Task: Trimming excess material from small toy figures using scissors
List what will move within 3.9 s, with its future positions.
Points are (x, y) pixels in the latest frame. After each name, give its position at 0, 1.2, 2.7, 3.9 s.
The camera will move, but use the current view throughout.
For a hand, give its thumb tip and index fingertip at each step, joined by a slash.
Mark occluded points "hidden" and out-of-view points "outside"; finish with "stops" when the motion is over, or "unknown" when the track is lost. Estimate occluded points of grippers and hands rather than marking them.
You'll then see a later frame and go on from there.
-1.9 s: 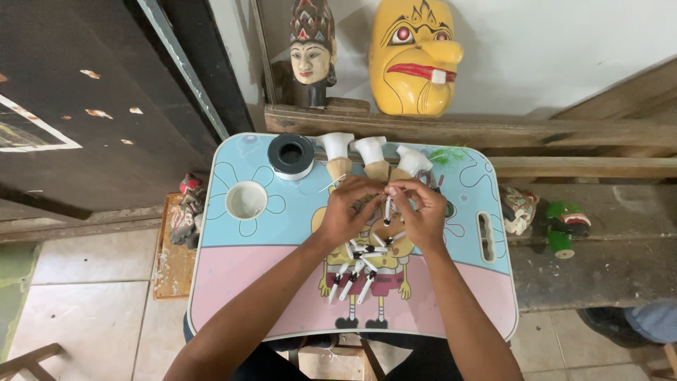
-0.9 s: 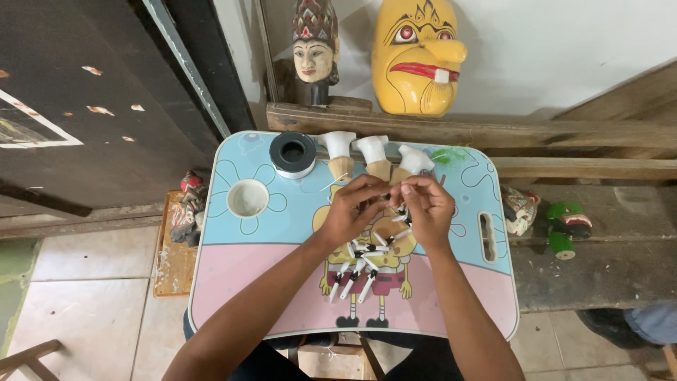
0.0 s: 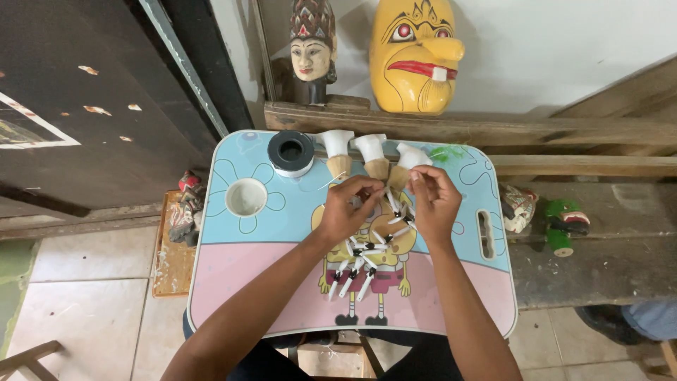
right hand: (416, 178)/(413, 176) (404, 188)/(393, 173) (440, 203)/(445, 186) (425, 204)/(435, 177)

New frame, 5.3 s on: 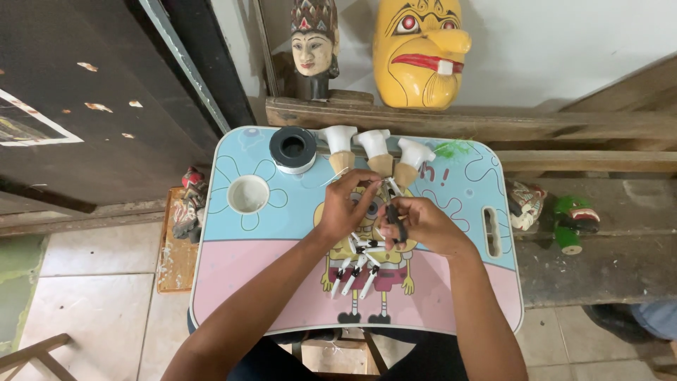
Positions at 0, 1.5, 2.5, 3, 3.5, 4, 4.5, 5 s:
black-handled scissors: (391, 211) (391, 206) (385, 201) (382, 201) (391, 199) (405, 182) (400, 179) (395, 180)
small white and black jointed puppet arm: (394, 187) (388, 185) (378, 188) (374, 187) (375, 181) (369, 183) (371, 186) (372, 188)
left hand: (377, 182)/(380, 179) (374, 180)/(376, 177) (370, 179)/(371, 176) (368, 177)/(371, 174) (368, 176)/(372, 174) (378, 185)/(373, 162) (397, 205)/(385, 165) (396, 207)/(383, 166)
right hand: (380, 233)/(380, 225) (377, 227)/(378, 222) (381, 215)/(373, 212) (375, 215)/(374, 215) (388, 207)/(377, 206) (383, 198)/(410, 158) (382, 197)/(406, 175) (388, 202)/(398, 175)

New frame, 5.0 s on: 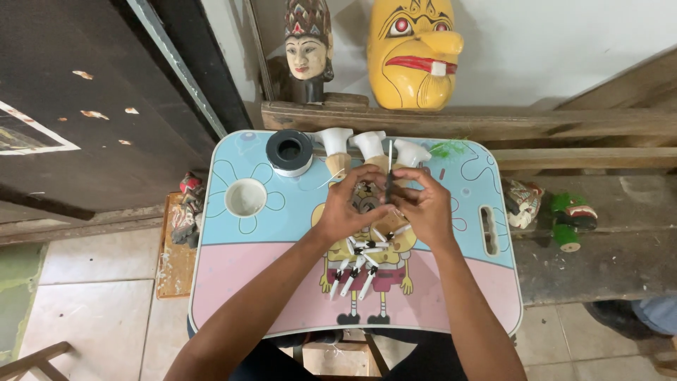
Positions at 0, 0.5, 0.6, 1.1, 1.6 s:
black-handled scissors: (389, 180) (456, 196) (453, 199) stops
left hand: (392, 207)/(379, 166) (361, 190)/(375, 162) (360, 187)/(373, 159) (367, 185)/(370, 155) (369, 192)/(371, 159)
right hand: (385, 202)/(394, 175) (463, 207)/(456, 192) (461, 207)/(453, 194) (389, 198)/(394, 169) (379, 193)/(379, 183)

